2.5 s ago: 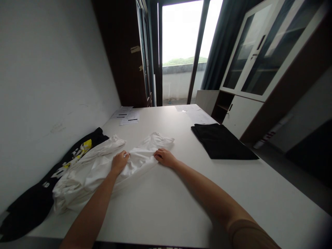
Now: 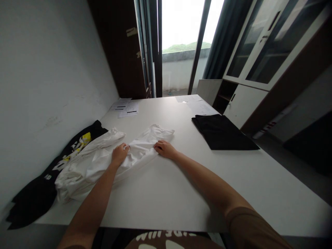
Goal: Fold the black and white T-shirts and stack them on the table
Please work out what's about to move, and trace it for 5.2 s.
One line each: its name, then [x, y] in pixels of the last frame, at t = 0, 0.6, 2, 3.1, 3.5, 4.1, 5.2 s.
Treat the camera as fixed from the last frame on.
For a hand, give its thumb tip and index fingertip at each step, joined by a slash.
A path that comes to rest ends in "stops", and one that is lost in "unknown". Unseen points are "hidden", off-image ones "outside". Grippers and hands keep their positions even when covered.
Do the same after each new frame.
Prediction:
white T-shirt: [129, 159] [129, 159] [129, 160] [129, 159] [129, 159] [129, 159] [152, 161]
left hand: [128, 146]/[127, 148] [128, 146]/[127, 148] [128, 146]/[127, 148] [128, 146]/[127, 147] [128, 146]/[128, 147] [128, 146]/[127, 147] [145, 166]/[148, 167]
right hand: [156, 149]/[154, 149] [156, 149]/[154, 149] [156, 149]/[154, 149] [156, 150]/[153, 143] [153, 153]/[154, 154] [152, 156]/[148, 153] [170, 138]/[167, 136]

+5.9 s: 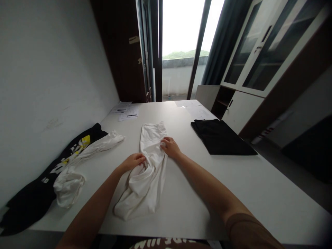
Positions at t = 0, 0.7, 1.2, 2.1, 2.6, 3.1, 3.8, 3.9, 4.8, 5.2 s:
white T-shirt: [149, 168] [152, 172] [151, 172] [154, 174] [156, 173] [154, 174] [155, 171] [157, 164] [163, 152] [151, 171]
left hand: [146, 159]/[145, 162] [152, 166]/[149, 170] [149, 161]/[153, 151] [148, 160]/[152, 156] [146, 160]/[149, 154] [145, 159]/[148, 151] [140, 154]/[142, 148] [136, 153]/[136, 147] [133, 151]/[132, 142] [138, 154]/[139, 149]
right hand: [161, 146]/[161, 142] [165, 144]/[163, 143] [157, 145]/[155, 145] [165, 141]/[165, 144] [172, 137]/[172, 139] [157, 145]/[159, 148] [162, 138]/[161, 142] [170, 134]/[169, 137] [181, 133]/[181, 135] [163, 147]/[165, 147]

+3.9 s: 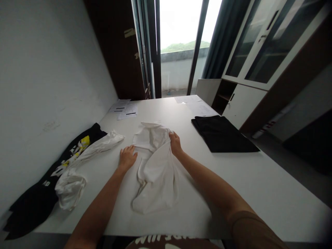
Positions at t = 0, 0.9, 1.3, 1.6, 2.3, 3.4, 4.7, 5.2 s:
white T-shirt: [157, 164] [163, 152] [152, 171] [153, 171] [152, 169] [152, 163] [161, 168] [159, 166]
left hand: [136, 153]/[136, 147] [133, 151]/[132, 142] [138, 154]/[139, 149] [136, 153]/[135, 155] [122, 151]/[120, 147] [144, 174]/[141, 176] [143, 155]/[141, 147] [143, 158]/[142, 148]
right hand: [170, 134]/[169, 137] [181, 132]/[182, 134] [163, 146]/[165, 146] [166, 148]/[167, 147] [164, 146]/[165, 138] [160, 139]/[159, 134] [207, 124]/[194, 123] [198, 124]/[196, 122]

